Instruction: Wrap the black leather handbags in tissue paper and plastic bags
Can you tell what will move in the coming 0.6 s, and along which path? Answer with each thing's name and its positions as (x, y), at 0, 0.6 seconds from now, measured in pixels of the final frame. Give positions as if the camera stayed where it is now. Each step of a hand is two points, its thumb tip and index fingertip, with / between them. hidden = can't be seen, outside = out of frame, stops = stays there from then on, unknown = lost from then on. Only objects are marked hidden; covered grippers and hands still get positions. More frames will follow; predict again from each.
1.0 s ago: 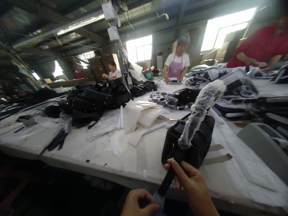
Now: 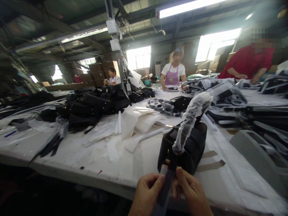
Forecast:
clear plastic strap sleeve: (163, 192) (166, 181)
left hand: (165, 176)/(169, 183) (165, 168)/(165, 167)
right hand: (174, 169)/(164, 170) (168, 169)/(167, 173)

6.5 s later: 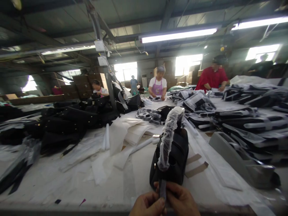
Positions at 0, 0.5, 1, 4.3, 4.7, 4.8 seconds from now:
black leather handbag: (171, 157) (172, 158) (169, 161) (165, 154) (168, 157) (170, 158)
right hand: (160, 187)/(156, 187) (156, 189)/(153, 188) (175, 199)/(162, 189) (189, 157)/(191, 143) (186, 173)/(184, 157) (181, 171)/(177, 160)

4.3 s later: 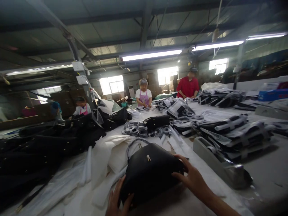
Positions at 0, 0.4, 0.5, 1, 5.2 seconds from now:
black leather handbag: (151, 174) (153, 179) (155, 179) (160, 179) (158, 184)
left hand: (127, 190)/(123, 178) (134, 180)/(134, 172) (144, 170)/(147, 166) (158, 174)/(158, 176) outside/(146, 180)
right hand: (174, 172)/(174, 156) (172, 194)/(167, 175) (167, 193)/(162, 180) (172, 195)/(165, 189) unknown

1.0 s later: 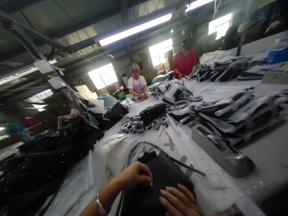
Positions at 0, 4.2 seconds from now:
left hand: (153, 182)/(154, 182) outside/(139, 193)

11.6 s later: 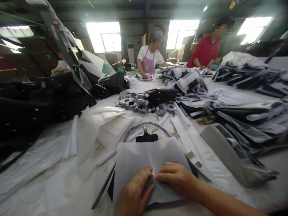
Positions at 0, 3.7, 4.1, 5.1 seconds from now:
black leather handbag: (151, 173) (148, 157) (153, 167) (153, 180)
white tissue paper sheet: (151, 171) (148, 162) (153, 169) (153, 183)
right hand: (161, 181)/(156, 182) (159, 163)/(154, 151) (145, 132)/(147, 129) (159, 179)/(151, 174)

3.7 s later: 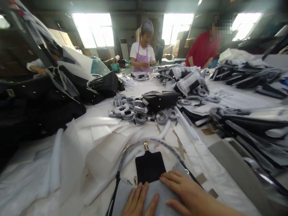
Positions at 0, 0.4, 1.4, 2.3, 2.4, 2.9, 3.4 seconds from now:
black leather handbag: (152, 189) (159, 203) outside outside outside outside outside
white tissue paper sheet: (153, 198) (161, 210) outside outside outside outside outside
right hand: (167, 199)/(159, 179) (146, 150)/(148, 146) outside outside/(158, 212) outside/(158, 211) outside/(158, 208) outside/(153, 182)

